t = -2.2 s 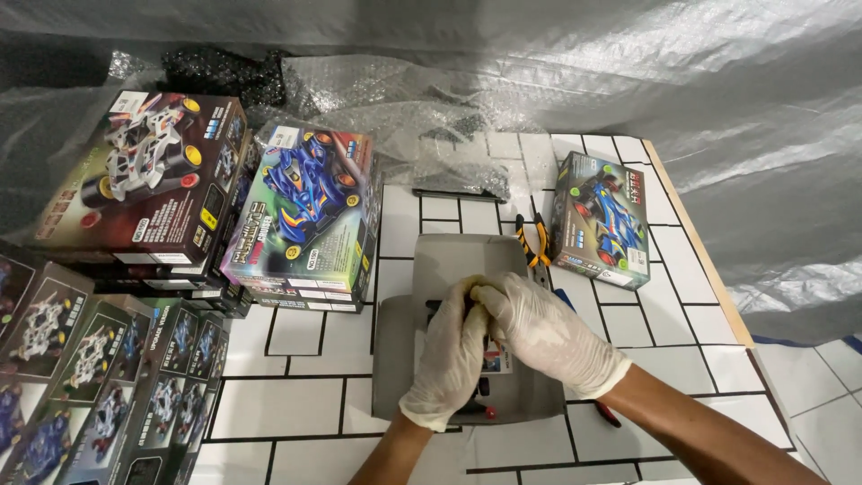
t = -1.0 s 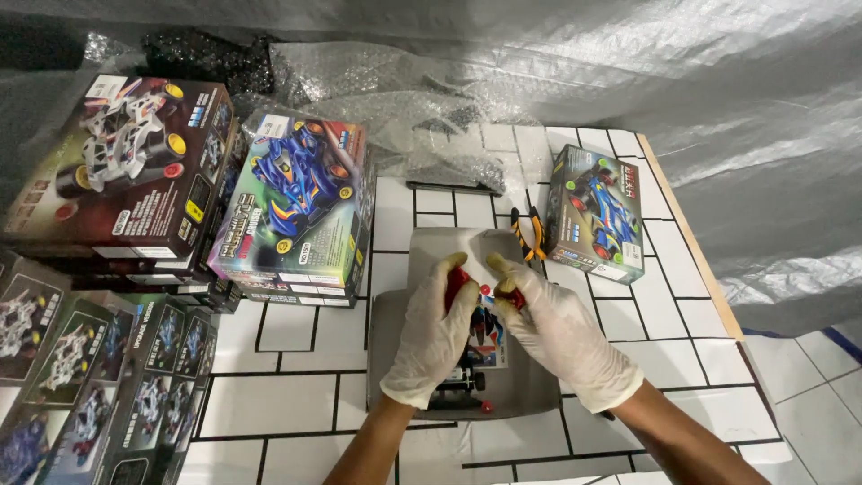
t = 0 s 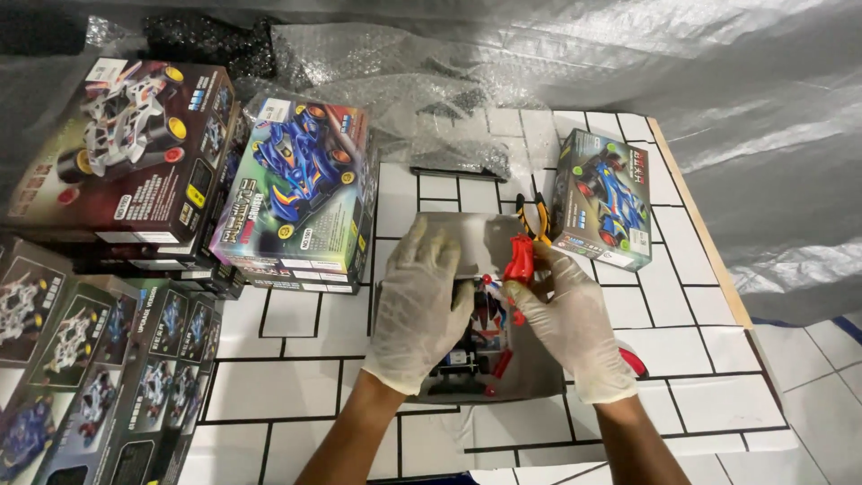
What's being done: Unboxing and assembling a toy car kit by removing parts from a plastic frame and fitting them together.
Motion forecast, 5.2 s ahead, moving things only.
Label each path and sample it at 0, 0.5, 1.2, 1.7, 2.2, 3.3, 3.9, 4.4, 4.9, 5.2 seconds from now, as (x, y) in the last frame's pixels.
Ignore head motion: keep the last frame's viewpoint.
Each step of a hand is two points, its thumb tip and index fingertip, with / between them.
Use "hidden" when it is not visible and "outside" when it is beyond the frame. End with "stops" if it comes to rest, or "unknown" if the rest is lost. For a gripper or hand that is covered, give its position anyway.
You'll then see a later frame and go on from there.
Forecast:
black toy car chassis: (458, 339) (462, 339) (450, 326) (446, 326) (455, 312) (422, 311) (435, 285) (475, 314) (483, 314) (483, 314)
red toy car body shell: (520, 265) (475, 290) (465, 299) (457, 307) stops
small silver and blue motor: (459, 358) (459, 368) (456, 361) (454, 355) (469, 348) hidden (474, 314) (515, 320) (480, 330) (481, 340)
left hand: (475, 283)/(457, 244) (459, 323)/(449, 290) (458, 295)/(450, 280) (446, 288)/(441, 270) (450, 286)/(434, 257) (446, 300)/(444, 285) (460, 294)/(462, 302) (469, 290)/(440, 298) (489, 342)/(475, 323) (491, 348)/(477, 331)
right hand: (508, 287)/(534, 249) (482, 306)/(488, 276) (459, 329)/(458, 317) (493, 310)/(497, 301) (486, 330)/(478, 300) (460, 330)/(473, 285) (475, 325)/(496, 315) (510, 332)/(517, 313) (519, 340)/(503, 316) (502, 347)/(493, 327)

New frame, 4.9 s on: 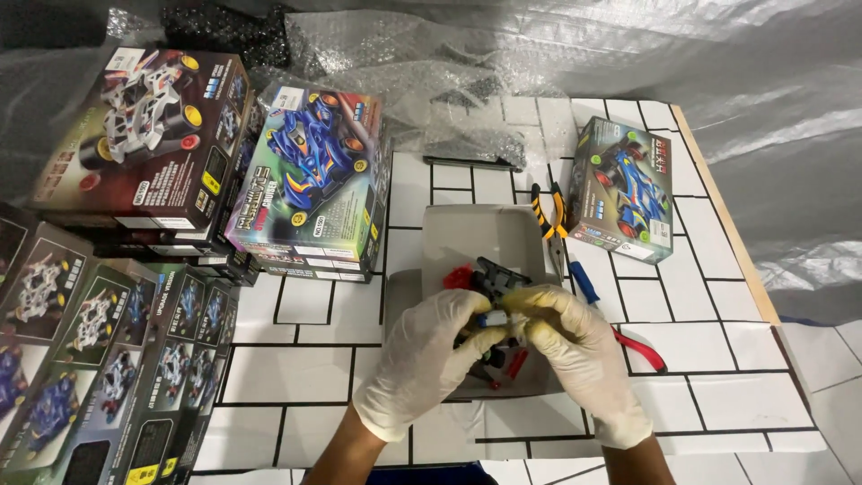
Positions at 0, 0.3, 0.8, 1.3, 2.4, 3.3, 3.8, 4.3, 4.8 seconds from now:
black toy car chassis: (496, 299) (496, 299) (496, 299) (496, 299) (496, 299) (504, 310) (482, 241) (497, 192) (493, 190)
red toy car body shell: (465, 284) (465, 284) (465, 284) (465, 284) (465, 284) (471, 303) (484, 320) stops
small silver and blue motor: (493, 319) (494, 328) (491, 336) (500, 344) hidden hidden hidden hidden hidden
left hand: (502, 332)/(488, 312) (503, 337)/(489, 321) (510, 346)/(481, 317) (518, 350)/(482, 331) (461, 269)/(449, 261) (481, 309)/(468, 280) (474, 248)/(460, 224) (475, 244)/(473, 226) (472, 253)/(474, 233)
right hand: (532, 330)/(517, 306) (515, 337)/(506, 316) (523, 346)/(506, 322) (517, 336)/(503, 326) (554, 328)/(532, 297) (521, 296)/(523, 260) (512, 219)/(527, 180) (513, 242)/(525, 227) (510, 252)/(487, 231)

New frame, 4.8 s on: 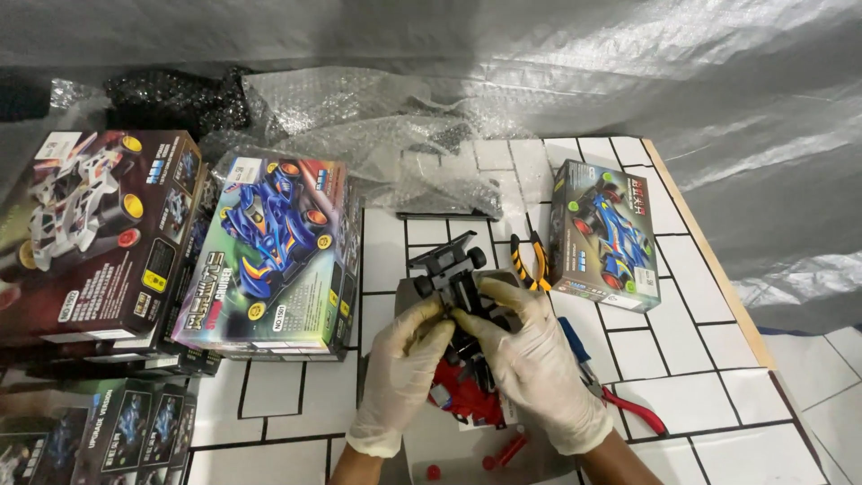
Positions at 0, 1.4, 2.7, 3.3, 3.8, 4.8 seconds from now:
black toy car chassis: (461, 296) (491, 323) (462, 325) (442, 322) stops
left hand: (450, 330)/(451, 303) (462, 342)/(468, 319) (443, 329)/(445, 316) (439, 329)/(438, 317) (445, 332)/(445, 323) (430, 329)/(430, 317)
right hand: (489, 333)/(463, 311) (478, 349)/(476, 333) (483, 353)/(483, 348) (477, 344)/(476, 315) (477, 342)/(473, 316) (481, 348)/(482, 331)

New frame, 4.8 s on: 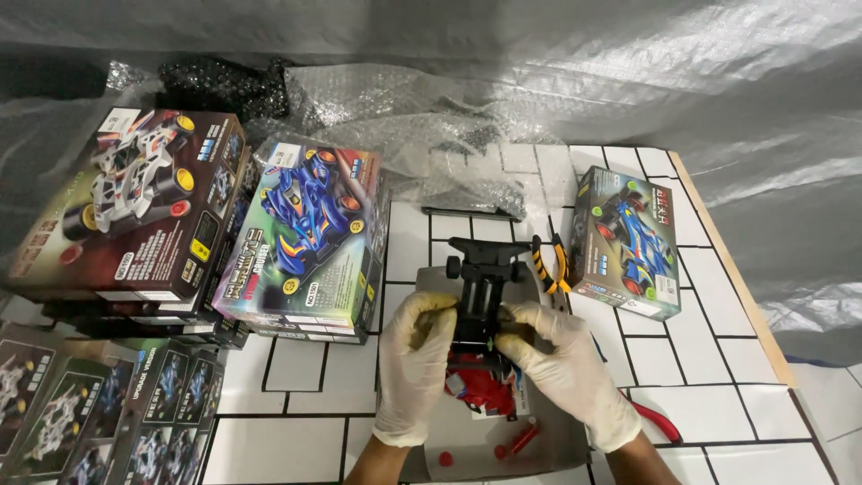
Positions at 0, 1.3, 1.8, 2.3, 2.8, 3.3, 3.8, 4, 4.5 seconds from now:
black toy car chassis: (481, 299) (447, 336) (461, 341) (473, 335) (492, 345) (504, 370) (505, 320) (494, 327) (484, 350)
metal axle with black wheel: hidden (437, 399) (438, 402) (425, 416) (434, 394) (442, 374) (455, 372) (444, 372) hidden
left hand: (454, 315)/(455, 303) (453, 393)/(455, 362) (455, 403)/(451, 366) (442, 404)/(458, 377) (470, 383)/(461, 340) (482, 366)/(492, 344) (481, 375)/(481, 346) (446, 387)/(468, 358) (473, 408)/(455, 331)
right hand: (501, 339)/(502, 323) (501, 358)/(491, 359) (509, 376)/(487, 352) (507, 368)/(496, 360) (532, 380)/(527, 352) (534, 389)/(535, 355) (533, 339)/(541, 330) (525, 353)/(537, 341) (489, 395)/(469, 388)

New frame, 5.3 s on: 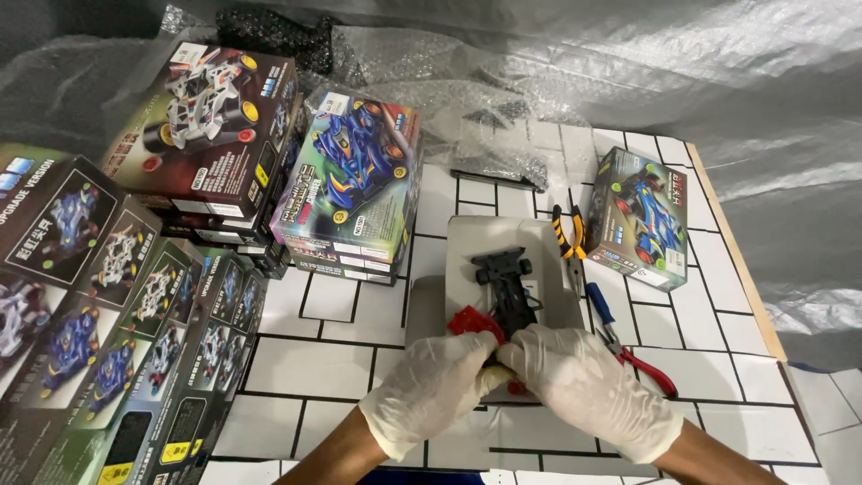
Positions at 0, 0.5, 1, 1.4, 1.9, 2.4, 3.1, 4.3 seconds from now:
metal axle with black wheel: hidden hidden (448, 350) (453, 352) (462, 346) (479, 332) (475, 332) (446, 326)
small black wheel: hidden hidden hidden hidden (499, 338) hidden hidden (464, 307)
left hand: (510, 372)/(485, 357) (460, 360)/(480, 361) (462, 353)/(463, 346) (486, 348)/(476, 346) (491, 349)/(478, 342) (503, 330)/(497, 328) (493, 326)/(487, 326) (457, 331)/(465, 304)
right hand: (522, 350)/(516, 366) (521, 313)/(514, 318) (506, 310)/(483, 271) (490, 359)/(474, 286) (499, 352)/(499, 330) (509, 336)/(517, 325) (501, 335)/(510, 318) (503, 302)/(479, 269)

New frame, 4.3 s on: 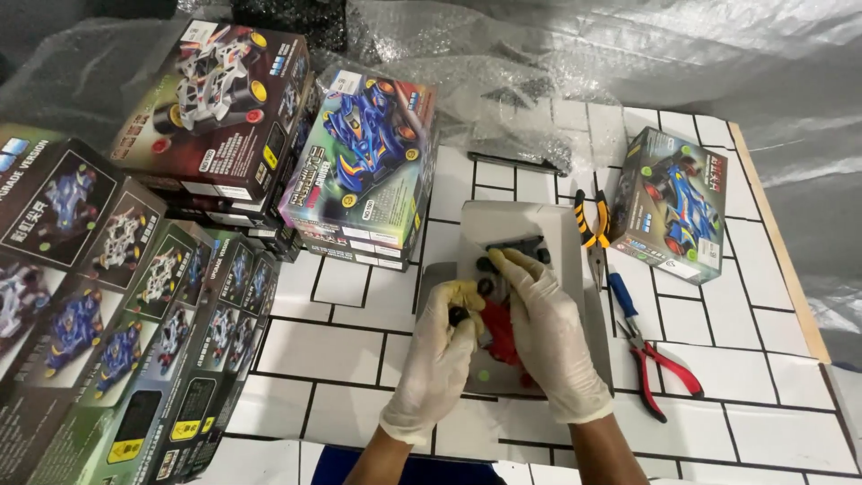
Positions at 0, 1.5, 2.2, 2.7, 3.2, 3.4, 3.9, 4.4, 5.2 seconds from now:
black toy car chassis: (519, 273) (524, 281) (528, 295) (534, 300) (529, 313) (523, 343) (526, 363) (461, 371) (531, 301)
metal axle with black wheel: (459, 315) hidden (470, 308) (474, 302) hidden hidden hidden hidden (475, 303)
left hand: (470, 321)/(480, 293) (491, 327)/(489, 325) (477, 300)/(480, 280) (477, 310)/(480, 295) (531, 325)/(526, 290) (511, 320)/(512, 303) (527, 338)/(530, 322) (452, 334)/(462, 330) (444, 315)/(471, 309)
right hand: (521, 292)/(496, 257) (509, 324)/(507, 311) (558, 287)/(549, 251) (567, 275)/(563, 255) (553, 293)/(562, 272) (540, 302)/(535, 252) (545, 320)/(529, 302) (639, 287)/(616, 278) (524, 281)/(543, 262)

